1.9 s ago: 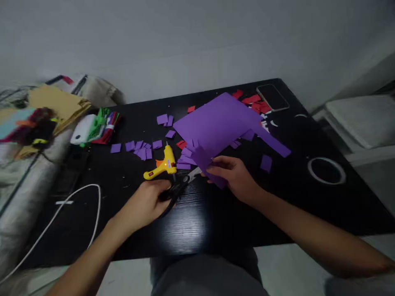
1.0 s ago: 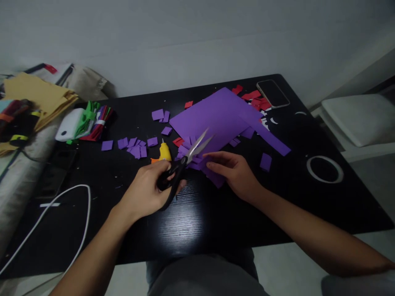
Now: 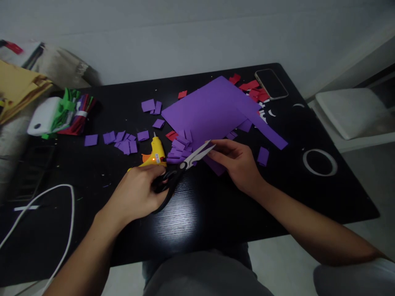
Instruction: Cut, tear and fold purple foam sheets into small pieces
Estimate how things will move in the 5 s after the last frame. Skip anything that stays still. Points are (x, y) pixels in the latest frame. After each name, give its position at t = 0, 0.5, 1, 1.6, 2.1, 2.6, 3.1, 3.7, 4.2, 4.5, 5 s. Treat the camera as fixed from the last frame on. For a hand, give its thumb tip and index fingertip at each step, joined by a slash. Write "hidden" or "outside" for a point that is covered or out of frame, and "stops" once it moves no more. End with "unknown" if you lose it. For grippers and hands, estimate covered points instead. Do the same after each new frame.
black-handled scissors: (183, 166) (182, 166) (182, 165) (182, 165) (182, 164) (182, 165) (169, 156) (173, 154) (179, 162) (184, 166) (184, 166)
folded purple foam strip: (214, 163) (214, 163) (214, 163) (215, 163) (215, 163) (214, 163) (200, 164) (207, 138) (208, 135) (204, 141) (203, 142)
left hand: (170, 183)/(163, 187) (168, 183)/(163, 186) (170, 182)/(164, 185) (172, 180)/(164, 185) (170, 180)/(165, 185) (170, 180)/(162, 187) (175, 181)/(162, 182) (170, 176)/(160, 178) (169, 182)/(162, 180) (170, 183)/(166, 178) (171, 181)/(166, 182)
right hand: (206, 153)/(207, 143) (206, 153)/(207, 143) (206, 153)/(207, 143) (206, 152)/(208, 142) (206, 153)/(207, 143) (205, 153)/(207, 144) (205, 157)/(202, 145) (212, 147)/(214, 136) (214, 144)/(216, 137) (212, 148)/(214, 142) (212, 149)/(214, 142)

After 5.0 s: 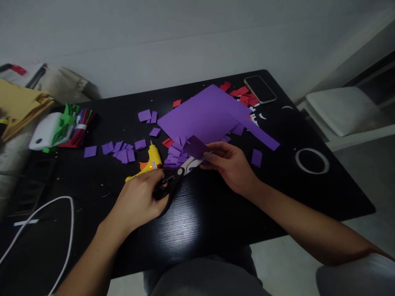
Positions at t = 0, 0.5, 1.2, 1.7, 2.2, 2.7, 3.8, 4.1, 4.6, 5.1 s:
folded purple foam strip: (196, 148) (195, 148) (202, 153) stops
left hand: (168, 188)/(164, 188) (170, 187)/(163, 191) (177, 189)/(159, 194) (172, 191)/(162, 193) stops

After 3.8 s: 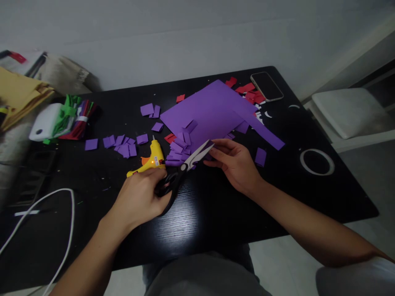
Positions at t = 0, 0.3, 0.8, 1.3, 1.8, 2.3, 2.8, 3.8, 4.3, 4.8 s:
black-handled scissors: (183, 167) (184, 167) (183, 167) (183, 167) (183, 166) (183, 166) (183, 166) (183, 166) (111, 150) (109, 142)
folded purple foam strip: (208, 151) (208, 152) (207, 153) (208, 153) (207, 153) (207, 154) (207, 154) (206, 154) (203, 156) (200, 164)
left hand: (174, 185)/(164, 188) (173, 185)/(163, 189) (173, 185)/(163, 188) (172, 185)/(164, 188) (173, 184)/(163, 189) (173, 184)/(164, 189) (173, 183)/(162, 190) (172, 183)/(162, 191) (114, 166)/(104, 178) (110, 155)/(104, 156)
right hand: (208, 148)/(211, 143) (209, 149)/(210, 143) (209, 149)/(211, 143) (208, 150)/(210, 143) (208, 150)/(211, 144) (208, 150)/(211, 144) (207, 150)/(211, 144) (208, 150)/(210, 145) (204, 155)/(208, 149) (198, 164)/(202, 155)

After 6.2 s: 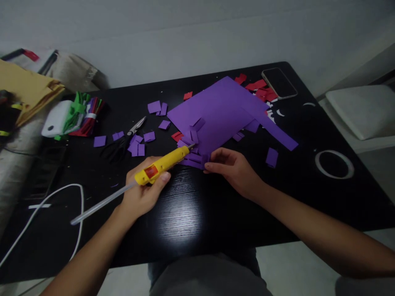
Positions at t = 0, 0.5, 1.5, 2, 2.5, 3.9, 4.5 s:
yellow hot glue gun: (160, 167) (166, 170) (166, 171) (167, 171) (170, 174) (157, 157) (163, 159)
left hand: (166, 172)/(169, 167) (170, 177)/(170, 178) (172, 177)/(164, 185) (173, 176)/(172, 178) (176, 179)/(172, 181) (153, 167)/(152, 154) (160, 164)/(162, 157)
right hand: (204, 166)/(211, 161) (204, 166)/(210, 159) (203, 169)/(209, 162) (203, 169)/(208, 162) (204, 164)/(210, 158) (216, 150)/(215, 152) (205, 168)/(217, 159)

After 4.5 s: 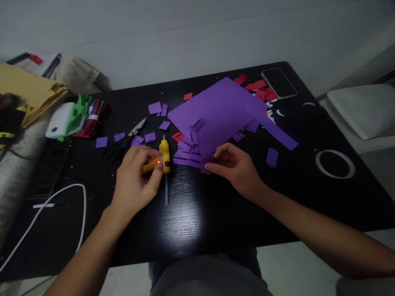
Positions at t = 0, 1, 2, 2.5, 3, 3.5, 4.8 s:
folded purple foam strip: (207, 164) (199, 177) (196, 171) (195, 170) (193, 175) (194, 175) (198, 170)
left hand: (160, 164)/(162, 157) (192, 174)/(190, 181) (194, 176)/(188, 181) (197, 177)/(191, 180) (198, 183)/(192, 186) (196, 182)/(192, 186) (193, 174)/(193, 179)
right hand: (204, 167)/(217, 159) (197, 188)/(200, 171) (199, 181)/(202, 162) (197, 178)/(200, 177) (198, 181)/(200, 179) (198, 179)/(201, 176) (202, 173)/(204, 171)

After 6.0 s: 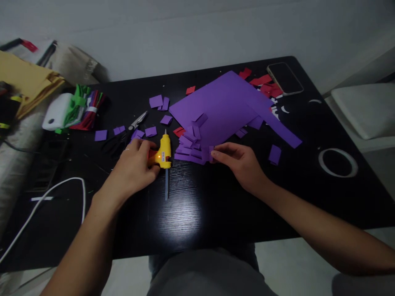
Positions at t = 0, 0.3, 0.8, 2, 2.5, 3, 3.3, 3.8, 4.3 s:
yellow hot glue gun: (163, 153) (162, 140) (172, 159) (177, 162) (178, 164) (174, 161) (155, 144) (160, 153) (159, 148)
folded purple foam strip: (208, 154) (209, 151) (208, 151) (208, 152) (210, 150) (212, 148) (212, 149) (208, 151) (202, 166)
left hand: (157, 165)/(158, 150) (159, 157)/(158, 142) (173, 166)/(173, 164) (177, 168)/(173, 170) (178, 171)/(173, 173) (175, 168)/(172, 166) (157, 157)/(154, 150) (157, 163)/(156, 152) (188, 169)/(187, 159)
right hand: (210, 153)/(212, 152) (212, 150)/(215, 149) (211, 152)/(214, 150) (209, 153)/(213, 151) (212, 151)/(214, 148) (214, 148)/(217, 146) (214, 148)/(217, 147) (214, 153)/(217, 149) (201, 173)/(214, 159)

